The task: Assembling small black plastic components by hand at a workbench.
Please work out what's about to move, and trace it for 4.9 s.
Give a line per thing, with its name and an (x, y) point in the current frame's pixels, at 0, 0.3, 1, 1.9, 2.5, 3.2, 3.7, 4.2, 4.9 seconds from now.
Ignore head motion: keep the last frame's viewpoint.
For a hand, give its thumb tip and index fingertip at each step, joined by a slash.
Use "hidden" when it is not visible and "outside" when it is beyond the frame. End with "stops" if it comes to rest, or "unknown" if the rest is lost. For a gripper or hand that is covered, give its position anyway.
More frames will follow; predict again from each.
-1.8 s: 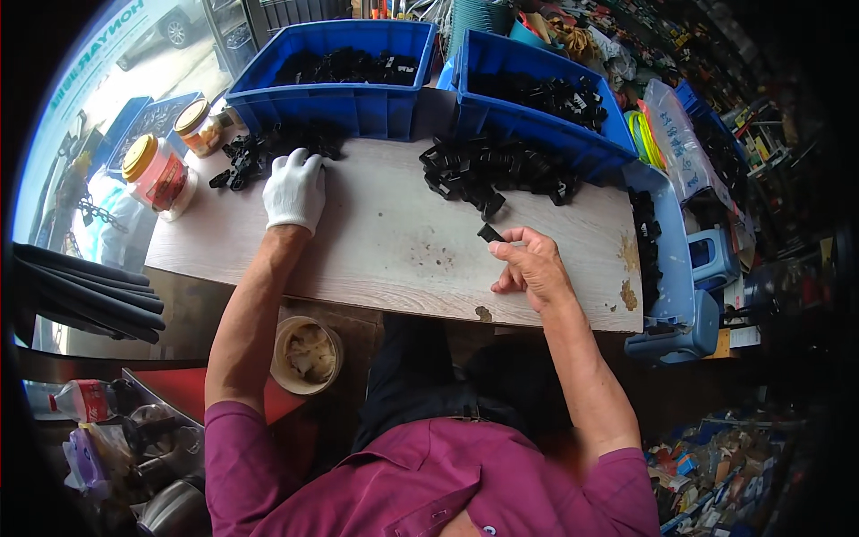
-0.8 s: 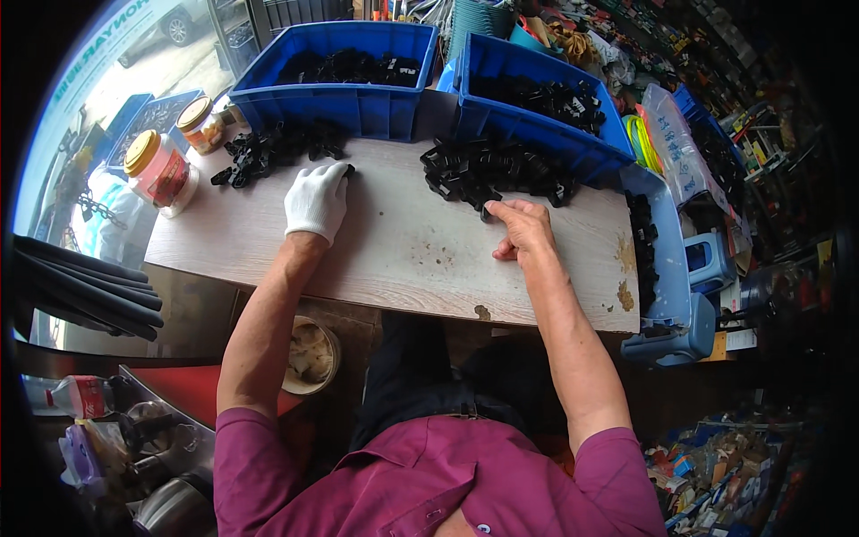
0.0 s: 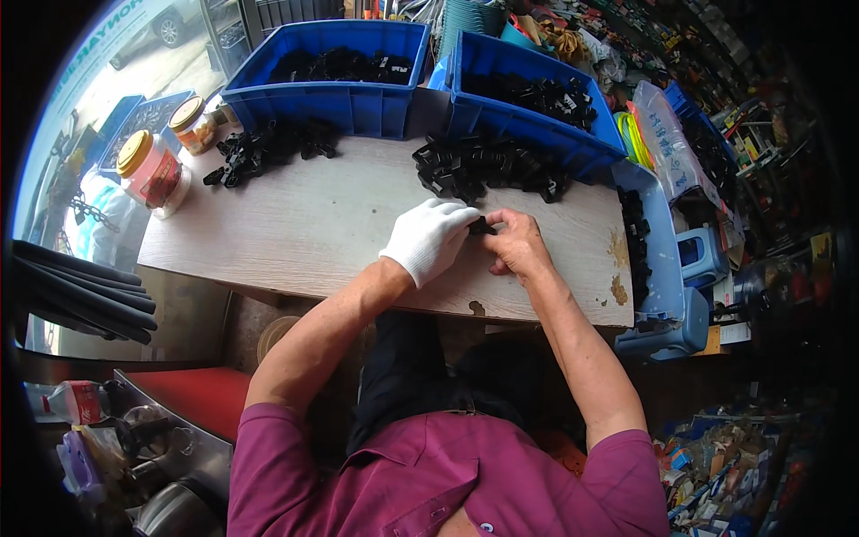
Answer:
small black plastic insert: hidden hidden hidden (369, 169) (368, 168) (371, 169) (377, 179) (360, 178) (379, 199)
black plastic clip housing: hidden hidden hidden (556, 191) (544, 194) (553, 210) (551, 203) (550, 215) (542, 219)
left hand: (462, 224)/(475, 209) (474, 238)/(495, 226) (364, 157)/(357, 137) (358, 175)/(361, 167) (363, 173)/(362, 162) (364, 172)/(363, 165) (367, 177)/(365, 170) (349, 167)/(353, 158) (361, 208)/(371, 190)
right hand: (482, 240)/(482, 223) (491, 245)/(484, 228) (489, 242)/(498, 233) (540, 196)/(554, 194) (543, 190)/(548, 201) (561, 208)/(558, 223) (549, 210)/(555, 214) (551, 217)/(556, 219) (542, 226)/(547, 226)

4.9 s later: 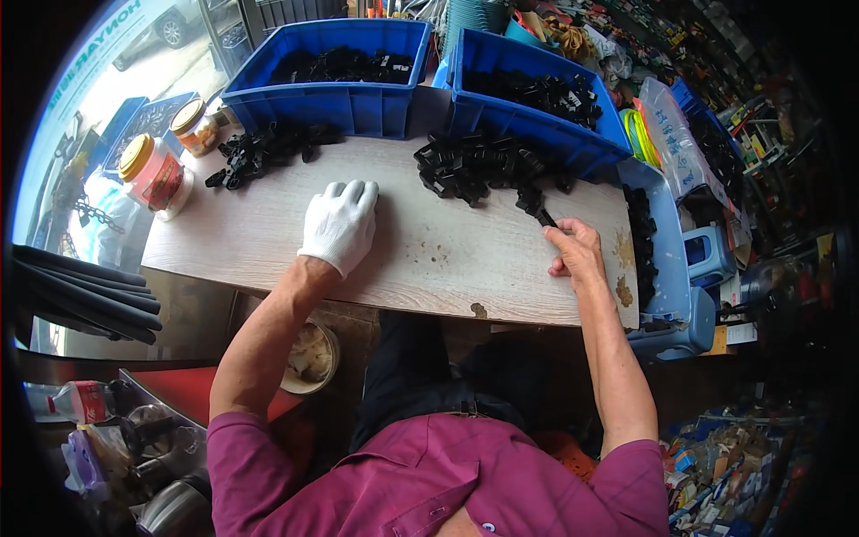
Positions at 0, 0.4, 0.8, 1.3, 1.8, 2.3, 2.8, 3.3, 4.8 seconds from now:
small black plastic insert: (381, 200) (393, 213) (491, 246) hidden hidden hidden hidden hidden hidden
black plastic clip housing: (546, 219) (504, 240) (501, 247) (510, 250) (505, 245) (529, 237) hidden hidden hidden
small black plastic insert: hidden hidden hidden hidden hidden hidden (367, 174) (372, 178) (396, 186)
black plastic clip housing: hidden hidden hidden hidden (533, 201) (533, 201) (533, 201) (531, 201) (484, 231)
left hand: (363, 209)/(373, 191) (374, 225)/(388, 199) (476, 242)/(492, 229) (485, 263)/(501, 244) (343, 162)/(357, 136) (331, 189)/(344, 170) (352, 177)/(363, 165) (360, 171)/(365, 159) (384, 197)/(392, 179)
right hand: (546, 227)/(551, 226) (504, 251)/(510, 241) (496, 257)/(497, 246) (503, 262)/(499, 244) (501, 256)/(512, 248) (529, 246)/(535, 241) (546, 208)/(557, 208) (530, 205)/(539, 207) (487, 244)/(496, 230)

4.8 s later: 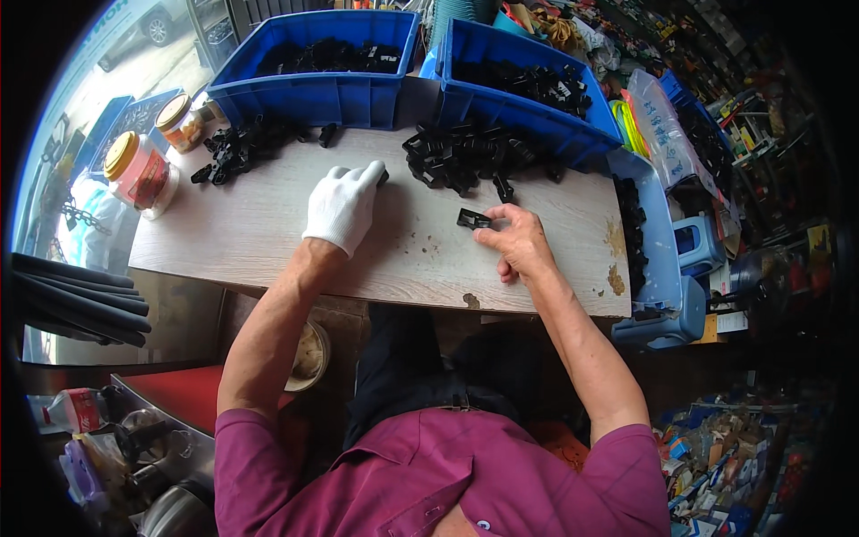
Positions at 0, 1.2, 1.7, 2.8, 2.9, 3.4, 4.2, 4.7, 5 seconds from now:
small black plastic insert: (329, 134) (329, 134) (329, 134) (359, 146) (367, 153) (430, 206) (496, 218) hidden hidden
black plastic clip housing: (503, 189) (503, 189) (503, 189) (503, 183) (502, 183) (498, 220) (506, 222) stops
left hand: (370, 188)/(378, 170) (461, 237)/(476, 223) (392, 155)/(387, 129) (352, 150)/(352, 139) (358, 160)/(361, 149) (419, 214)/(423, 196) (485, 218)/(496, 209) (489, 225)/(503, 214) (486, 234)/(505, 220)
right hand: (476, 234)/(484, 219) (481, 240)/(479, 226) (485, 239)/(493, 232) (495, 193)/(510, 190) (499, 192)/(508, 193) (502, 217)/(512, 203) (499, 233)/(501, 220) (506, 238)/(500, 218) (500, 235)/(499, 220)

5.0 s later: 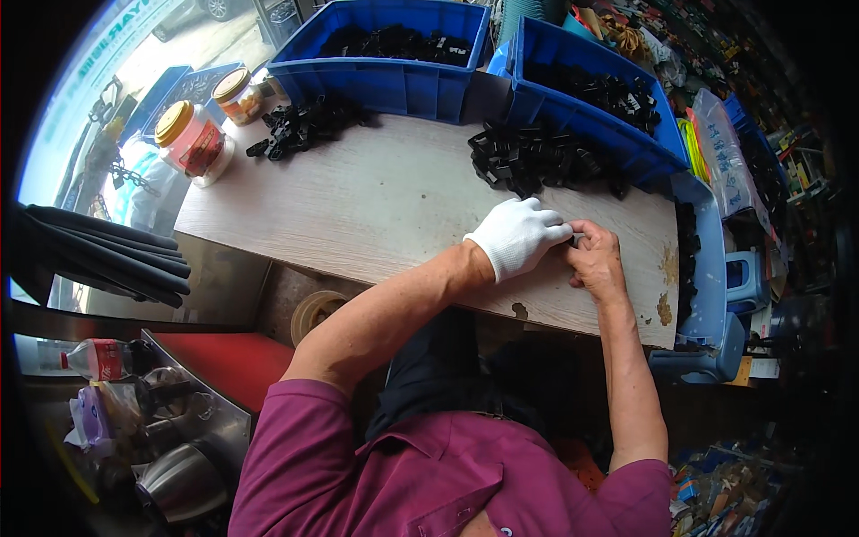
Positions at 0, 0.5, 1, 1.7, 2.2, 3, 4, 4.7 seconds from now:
small black plastic insert: hidden hidden hidden (394, 156) (440, 181) (421, 175) hidden (552, 249)
black plastic clip housing: (619, 188) (619, 188) (619, 188) (619, 188) (619, 188) (622, 192) (573, 245) (566, 253)
left hand: (545, 244)/(566, 233) (522, 223)/(538, 197) (326, 138)/(324, 115) (392, 161)/(396, 142) (428, 170)/(432, 156) (417, 188)/(436, 178) (438, 193)/(455, 180) (540, 242)/(558, 234)
right hand: (559, 247)/(560, 232) (559, 246)/(563, 235) (556, 239)/(564, 232) (699, 258)/(699, 263) (626, 205)/(632, 214) (615, 196)/(619, 202) (564, 258)/(570, 247) (554, 263)/(556, 248)

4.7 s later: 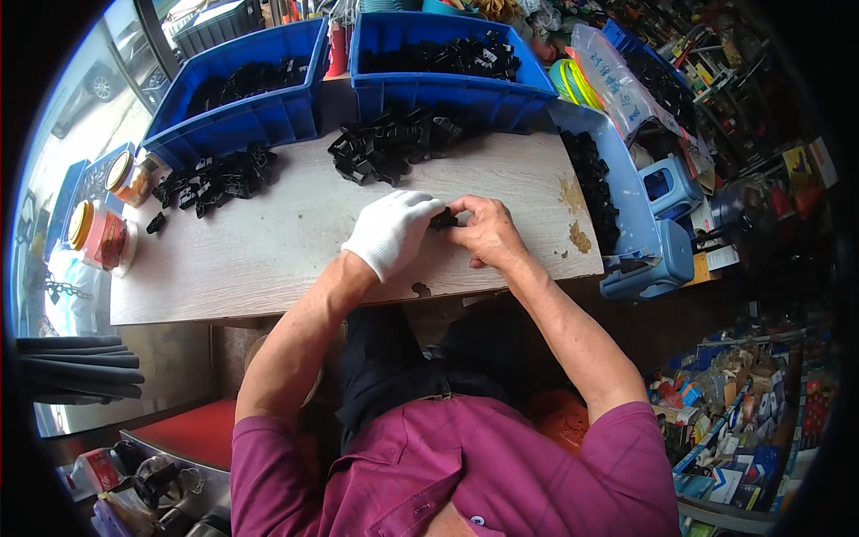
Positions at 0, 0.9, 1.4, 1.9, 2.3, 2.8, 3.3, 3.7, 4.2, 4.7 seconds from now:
small black plastic insert: hidden hidden hidden (296, 195) (310, 195) (340, 198) (361, 189) (404, 194) hidden hidden
black plastic clip housing: hidden hidden hidden hidden hidden hidden hidden (412, 197) (414, 224) (440, 208)
black plastic clip housing: hidden hidden hidden hidden hidden (448, 128) (447, 165) stops
left hand: (423, 218)/(439, 204) (434, 237)/(448, 217) (263, 179)/(260, 166) (292, 221)/(302, 195) (301, 217)/(315, 198) (321, 205)/(329, 193) (358, 204)/(355, 185) (391, 200)/(397, 185) (390, 243)/(402, 219) (248, 193)/(245, 169)
right hand: (447, 233)/(446, 218) (455, 234)/(449, 219) (448, 222)/(458, 214) (608, 180)/(608, 185) (491, 145)/(499, 149) (448, 133)/(459, 136) (449, 171)/(456, 177) (403, 209)/(408, 206) (411, 239)/(402, 220) (435, 218)/(445, 209)

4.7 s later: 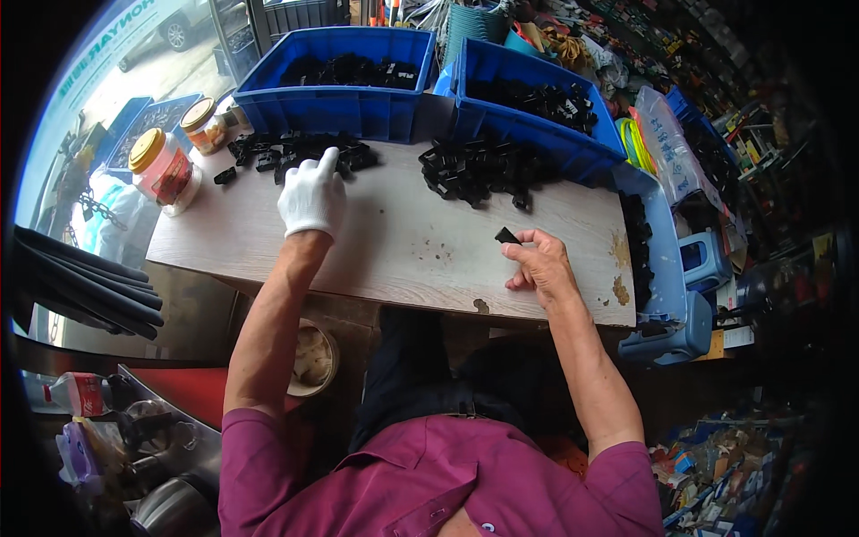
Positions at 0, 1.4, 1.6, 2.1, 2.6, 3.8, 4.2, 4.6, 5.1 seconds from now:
small black plastic insert: hidden (385, 197) (455, 223) hidden hidden hidden hidden hidden hidden
black plastic clip housing: (522, 201) (529, 205) (502, 236) (508, 247) (505, 249) hidden hidden hidden hidden
small black plastic insert: hidden hidden hidden hidden hidden (390, 168) (391, 167) (395, 166) (469, 207)
black plastic clip housing: hidden hidden hidden hidden hidden hidden (550, 184) (547, 201) (513, 227)
left hand: (330, 175)/(334, 152) (376, 204)/(381, 186) (442, 231)/(452, 212) (489, 251)/(506, 241) (483, 256)/(497, 240) (381, 170)/(376, 172) (382, 175)/(385, 165) (385, 174)/(391, 160) (454, 217)/(464, 195)
right hand: (503, 246)/(510, 240) (522, 215)/(529, 217) (505, 253)/(510, 249) (501, 260)/(499, 248) (500, 261)/(501, 250) (549, 190)/(560, 172) (545, 183)/(551, 179) (552, 200)/(555, 205) (515, 238)/(521, 231)

